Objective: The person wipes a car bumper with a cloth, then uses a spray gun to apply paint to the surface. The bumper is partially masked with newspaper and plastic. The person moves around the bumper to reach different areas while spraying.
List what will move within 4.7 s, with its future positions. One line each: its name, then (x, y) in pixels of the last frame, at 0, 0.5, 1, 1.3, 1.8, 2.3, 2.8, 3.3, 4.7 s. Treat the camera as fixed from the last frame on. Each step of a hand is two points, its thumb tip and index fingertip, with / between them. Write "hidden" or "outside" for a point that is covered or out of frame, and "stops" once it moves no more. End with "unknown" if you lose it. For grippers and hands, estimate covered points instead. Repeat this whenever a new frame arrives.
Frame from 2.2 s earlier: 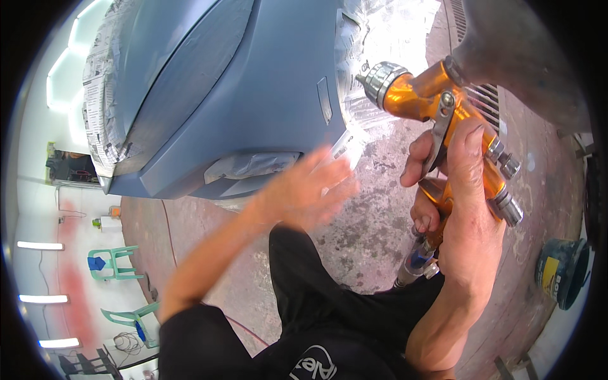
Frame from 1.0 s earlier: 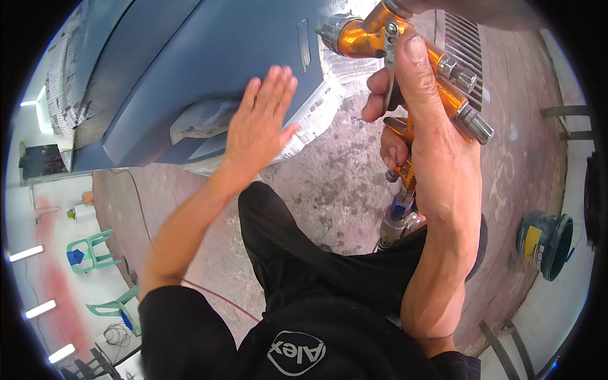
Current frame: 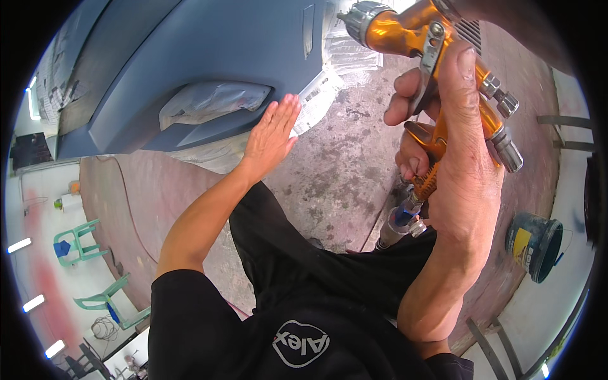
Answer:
orange spray gun with grey paint cup: (435, 36) (429, 35) (403, 32) (363, 45) (372, 39) (379, 42) (407, 11) hidden hidden
left hand: (294, 139)/(296, 104) (291, 132)/(292, 100) (275, 255)/(263, 230) (250, 249)/(265, 248) (296, 178)/(283, 133) (267, 128)/(282, 94) (259, 240)/(234, 228) (323, 104)/(276, 40) unknown
right hand: (453, 36)/(400, 76) (436, 36)/(398, 78) (407, 34)/(386, 52) (360, 48)/(353, 62) (369, 45)/(352, 71) (384, 51)/(355, 74) (424, 13)/(382, 57) unknown

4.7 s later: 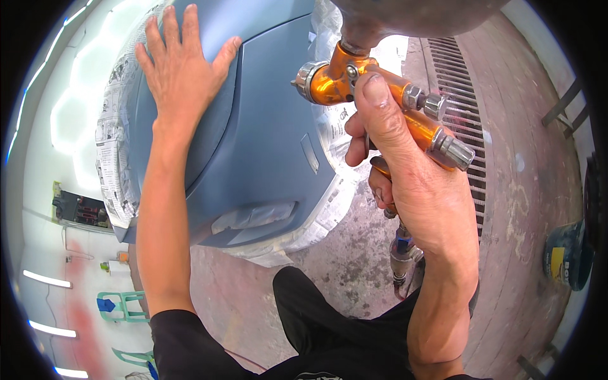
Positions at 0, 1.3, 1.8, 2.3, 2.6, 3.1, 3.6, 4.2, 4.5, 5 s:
orange spray gun with grey paint cup: (355, 72) (384, 66) (357, 79) (318, 115) (329, 117) (379, 82) (377, 83) (358, 99) (351, 102) (345, 117)
left hand: (235, 35)/(197, 4) (212, 104)/(227, 116) (308, 306)/(286, 300) (345, 264)/(345, 241) (367, 246)/(383, 224) (387, 237)/(399, 217) (390, 235)/(397, 216) (376, 230)/(368, 201) (311, 168)/(266, 131) (273, 130)/(246, 87)
right hand: (358, 78)/(353, 91) (395, 70)/(372, 98) (376, 84)/(347, 111) (321, 125)/(318, 157) (334, 126)/(332, 164) (395, 86)/(361, 128) (388, 89)/(367, 116) (368, 92)/(359, 142) (359, 101)/(354, 151) (354, 115)/(352, 156)

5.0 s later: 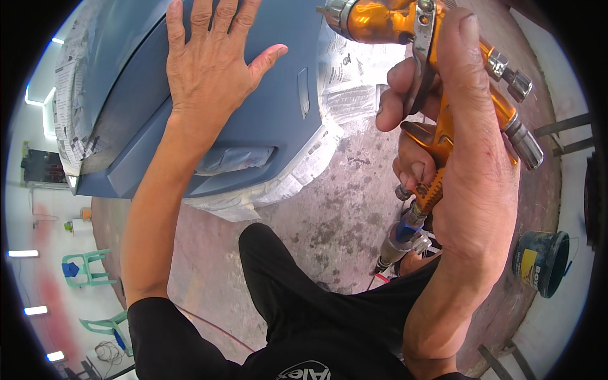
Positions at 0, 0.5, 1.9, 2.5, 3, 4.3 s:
orange spray gun with grey paint cup: (427, 21) (428, 16) (408, 26) (417, 18) (327, 50) (386, 185)
left hand: (266, 53)/outside (266, 151)/(243, 111) (392, 216)/(394, 195) (309, 240)/(310, 225) (283, 276)/(265, 259) (286, 273)/(279, 256)
right hand: (465, 17)/(403, 80) (466, 12)/(408, 71) (433, 35)/(382, 92) (438, 27)/(390, 83) (354, 43)/(330, 100) (394, 201)/(369, 205)

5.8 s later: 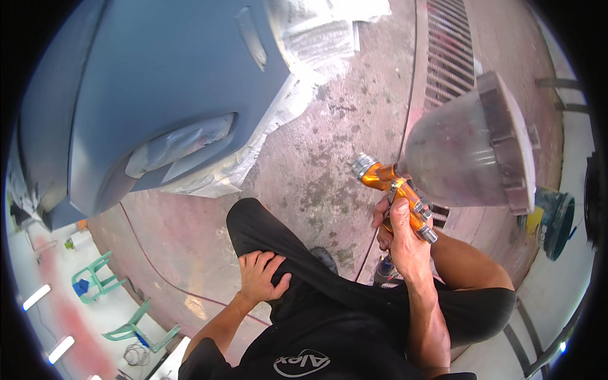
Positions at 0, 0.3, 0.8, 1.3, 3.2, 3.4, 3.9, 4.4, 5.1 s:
orange spray gun with grey paint cup: (399, 182) (381, 176) (419, 214) hidden hidden hidden hidden hidden hidden
left hand: (287, 275)/(282, 258) (287, 271)/(282, 256) (288, 259)/(278, 241) (274, 260)/(249, 241) unknown
right hand: (400, 197)/(380, 206) (378, 199)/(363, 202) (378, 325)/(347, 231) unknown

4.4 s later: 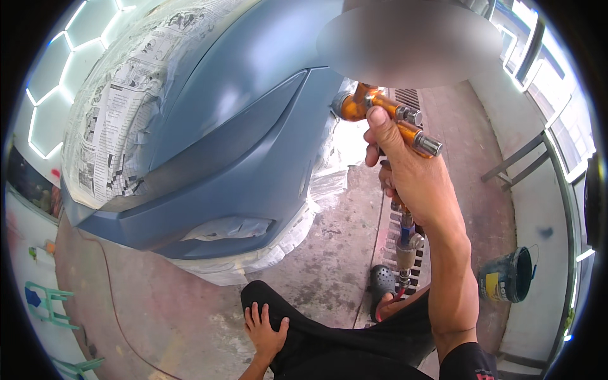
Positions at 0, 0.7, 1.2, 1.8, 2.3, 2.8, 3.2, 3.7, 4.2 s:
orange spray gun with grey paint cup: (372, 99) (366, 90) (394, 85) (300, 181) (378, 127) (272, 217) (307, 217) (293, 204) (269, 209)
right hand: (369, 109)/(367, 142) (369, 87)/(367, 130) (393, 91)/(381, 119) (307, 201)/(299, 218) (384, 143)/(361, 159) (275, 239)/(271, 243) (303, 237)/(289, 234) (293, 226)/(280, 233) (276, 230)/(263, 233)

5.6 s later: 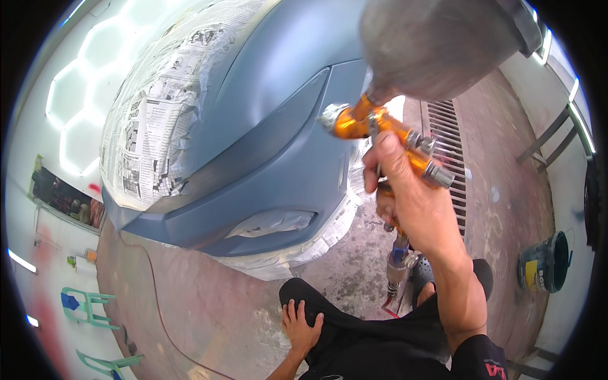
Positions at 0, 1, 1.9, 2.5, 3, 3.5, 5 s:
orange spray gun with grey paint cup: (375, 118) (416, 97) (470, 108) (443, 87) (426, 108) (423, 106) (323, 192)
left hand: (321, 316)/(303, 303) (319, 317)/(301, 303) (319, 334)/(306, 310) (334, 356)/(329, 331) outside outside outside
right hand: (381, 133)/(364, 159) (433, 104)/(405, 139) (473, 111)/(449, 127) (450, 90)/(428, 105) (436, 101)/(412, 130) (417, 103)/(405, 131) (303, 209)/(321, 257)

